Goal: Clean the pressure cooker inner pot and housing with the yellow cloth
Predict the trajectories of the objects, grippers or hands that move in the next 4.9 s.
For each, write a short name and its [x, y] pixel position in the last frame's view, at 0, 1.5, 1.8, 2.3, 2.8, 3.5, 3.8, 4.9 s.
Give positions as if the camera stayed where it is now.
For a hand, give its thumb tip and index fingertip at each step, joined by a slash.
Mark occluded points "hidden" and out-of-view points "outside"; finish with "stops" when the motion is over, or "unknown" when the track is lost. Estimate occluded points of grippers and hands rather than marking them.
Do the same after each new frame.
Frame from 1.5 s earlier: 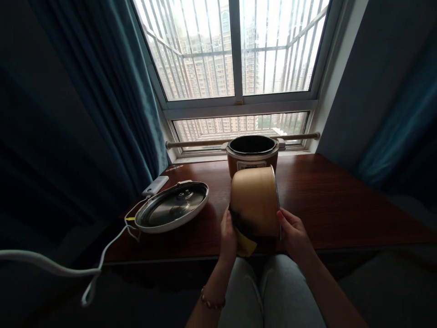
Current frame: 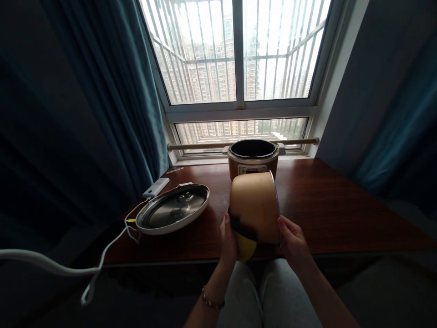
yellow cloth with dark trim: [244, 242] [245, 248] [250, 209] [237, 240] [241, 254] [250, 208] [231, 209] [247, 213]
left hand: [228, 213]/[236, 212] [228, 222]/[225, 209] [272, 230]/[273, 209] [226, 211]/[226, 202] [226, 222]/[230, 217] [271, 224]/[272, 206] [244, 214]/[240, 198] [269, 232]/[269, 214]
right hand: [278, 220]/[269, 218] [277, 225]/[268, 223] [274, 217]/[267, 217] [276, 213]/[271, 204] [275, 227]/[270, 217] [274, 213]/[269, 207] [275, 208]/[267, 204] [273, 202]/[266, 201]

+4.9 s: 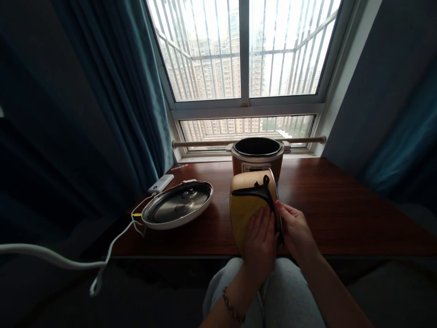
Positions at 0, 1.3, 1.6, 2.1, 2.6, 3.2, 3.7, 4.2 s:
yellow cloth with dark trim: [251, 212] [245, 212] [241, 206] [242, 253] [228, 220] [233, 210] [242, 248] [226, 221]
left hand: [272, 232]/[273, 214] [264, 232]/[265, 212] [259, 220]/[260, 202] [231, 221]/[234, 217] [238, 228]/[234, 211] [247, 226]/[247, 209] [227, 220]/[230, 213] [239, 234]/[235, 217]
right hand: [277, 202]/[269, 201] [276, 220]/[271, 211] [278, 214]/[272, 206] [275, 219]/[271, 212] [276, 217]/[269, 211] [276, 205]/[269, 203] [276, 216]/[272, 209] [279, 224]/[271, 216]

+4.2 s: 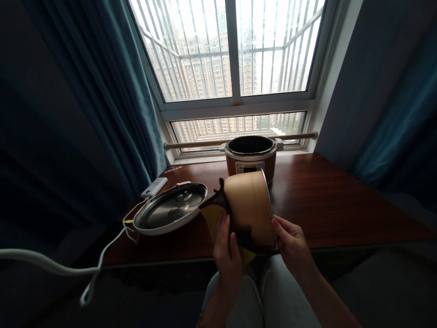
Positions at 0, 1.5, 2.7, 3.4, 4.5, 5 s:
yellow cloth with dark trim: [221, 222] [241, 262] [235, 251] [240, 223] [241, 266] [246, 218]
left hand: [233, 235]/[229, 217] [219, 237]/[221, 226] [220, 221]/[220, 212] [258, 247]/[258, 227] [221, 236]/[221, 225] [266, 238]/[269, 220]
right hand: [273, 221]/[265, 214] [273, 226]/[266, 216] [271, 211]/[266, 201] [267, 225]/[261, 214] [276, 228]/[269, 218] [271, 210]/[265, 207]

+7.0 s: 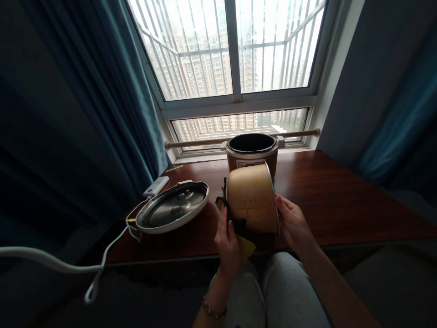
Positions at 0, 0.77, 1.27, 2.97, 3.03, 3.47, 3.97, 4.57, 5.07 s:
gold inner pot: [252, 199] [253, 203] [252, 202] [254, 229] [254, 230] [252, 233] stops
yellow cloth with dark trim: [237, 235] [234, 222] [227, 226] [249, 239] [252, 242] [260, 248] [339, 224] [274, 224] [278, 211]
left hand: [230, 223]/[226, 207] [253, 238]/[251, 219] [232, 232]/[227, 217] [272, 266]/[280, 247] [278, 267]/[284, 248] [280, 268]/[270, 224] [254, 252]/[256, 229] [256, 255]/[254, 231] [259, 255]/[255, 230]
right hand: [278, 198]/[268, 193] [275, 222]/[268, 215] [275, 219]/[269, 214] [306, 280]/[291, 272] [308, 276]/[292, 267] [281, 265]/[274, 238] [333, 208]/[330, 185] [254, 241]/[252, 219] [272, 223]/[265, 212]

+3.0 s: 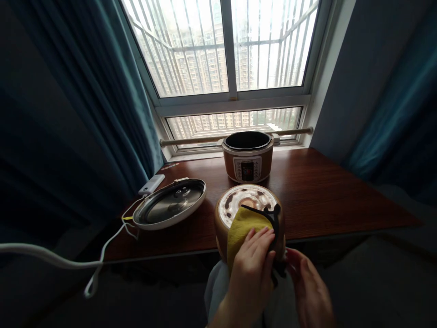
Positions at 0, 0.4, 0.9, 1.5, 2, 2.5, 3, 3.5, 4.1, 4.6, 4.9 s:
yellow cloth with dark trim: [248, 232] [255, 237] [326, 213] [268, 216] [273, 204] [269, 198] [257, 194] [271, 198] [252, 231] [241, 229] [241, 229]
left hand: [271, 254]/[278, 236] [273, 254]/[264, 215] [250, 243]/[251, 221] [252, 245]/[250, 223] [255, 245]/[251, 222] [252, 244]/[251, 222] [248, 239]/[253, 222] [247, 239]/[251, 223] [229, 249]/[235, 221] [255, 242]/[252, 218] [258, 241]/[255, 219]
right hand: [299, 261]/[285, 255] [274, 251]/[269, 229] [321, 198]/[320, 178] [250, 232]/[248, 212] [267, 215]/[260, 205] [260, 198]/[252, 190] [245, 189]/[241, 184] [265, 191]/[258, 187] [240, 258]/[229, 235] [270, 223]/[260, 216] [270, 223]/[262, 209]

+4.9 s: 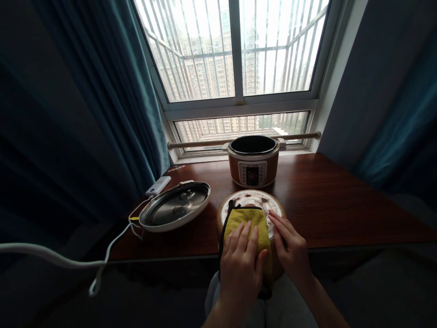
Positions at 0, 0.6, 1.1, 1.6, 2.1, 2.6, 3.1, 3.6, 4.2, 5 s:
yellow cloth with dark trim: [245, 236] [225, 216] [231, 204] [239, 210] [244, 223] [234, 227] [215, 231] [221, 244] [261, 240] [284, 231]
left hand: [263, 250]/[260, 227] [235, 201]/[242, 192] [244, 191]/[249, 190] [254, 201]/[260, 190] [249, 236]/[262, 221] [233, 250]/[230, 227] [222, 205]/[233, 205] [215, 230]/[217, 220] [280, 262]/[283, 237] [230, 229]/[221, 218]
right hand: [276, 232]/[267, 216] [280, 233]/[269, 219] [280, 234]/[269, 221] [280, 235]/[269, 220] [280, 235]/[268, 221] [280, 234]/[268, 221] [280, 233]/[269, 222] [280, 233]/[270, 222] [288, 229]/[281, 218] [284, 246]/[281, 228]

